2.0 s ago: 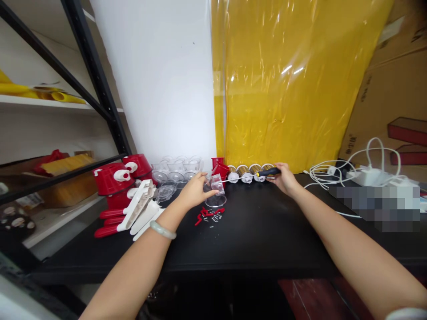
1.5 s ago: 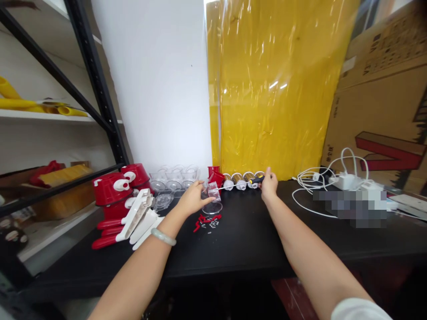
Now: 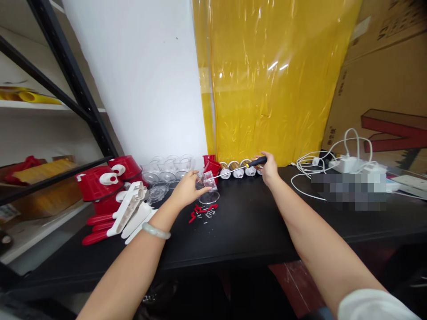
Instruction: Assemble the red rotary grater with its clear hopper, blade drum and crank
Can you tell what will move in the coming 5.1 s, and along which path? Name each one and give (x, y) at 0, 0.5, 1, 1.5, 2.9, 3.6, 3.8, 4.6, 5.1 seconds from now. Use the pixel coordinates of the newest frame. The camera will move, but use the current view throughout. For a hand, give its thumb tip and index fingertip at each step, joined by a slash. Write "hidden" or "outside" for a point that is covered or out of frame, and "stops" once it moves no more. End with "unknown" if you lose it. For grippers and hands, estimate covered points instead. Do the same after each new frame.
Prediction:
black and yellow screwdriver: (248, 165) (249, 166) (253, 169) (254, 171) (254, 170) (255, 170) (256, 170) (253, 167) (255, 173)
right hand: (268, 153)/(263, 154) (265, 151)/(263, 156) (270, 159)/(268, 163) (272, 158)/(273, 169) (272, 158)/(273, 163) (273, 158)/(277, 170) (276, 158)/(274, 170) (275, 157)/(268, 159) (273, 158)/(269, 163)

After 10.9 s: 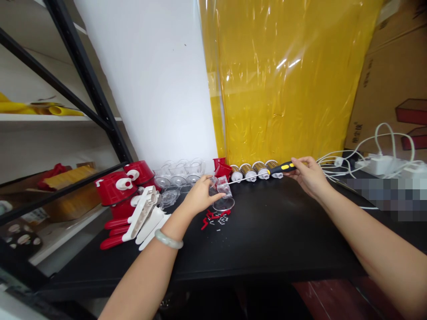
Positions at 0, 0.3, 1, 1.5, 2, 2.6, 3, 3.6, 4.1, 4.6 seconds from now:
right hand: (292, 158)/(299, 162) (297, 155)/(294, 163) (289, 159)/(287, 165) (288, 162)/(291, 169) (288, 160)/(285, 164) (288, 161)/(287, 165) (289, 161)/(290, 163) (286, 161)/(289, 166) (288, 160)/(289, 169) (289, 161)/(289, 165)

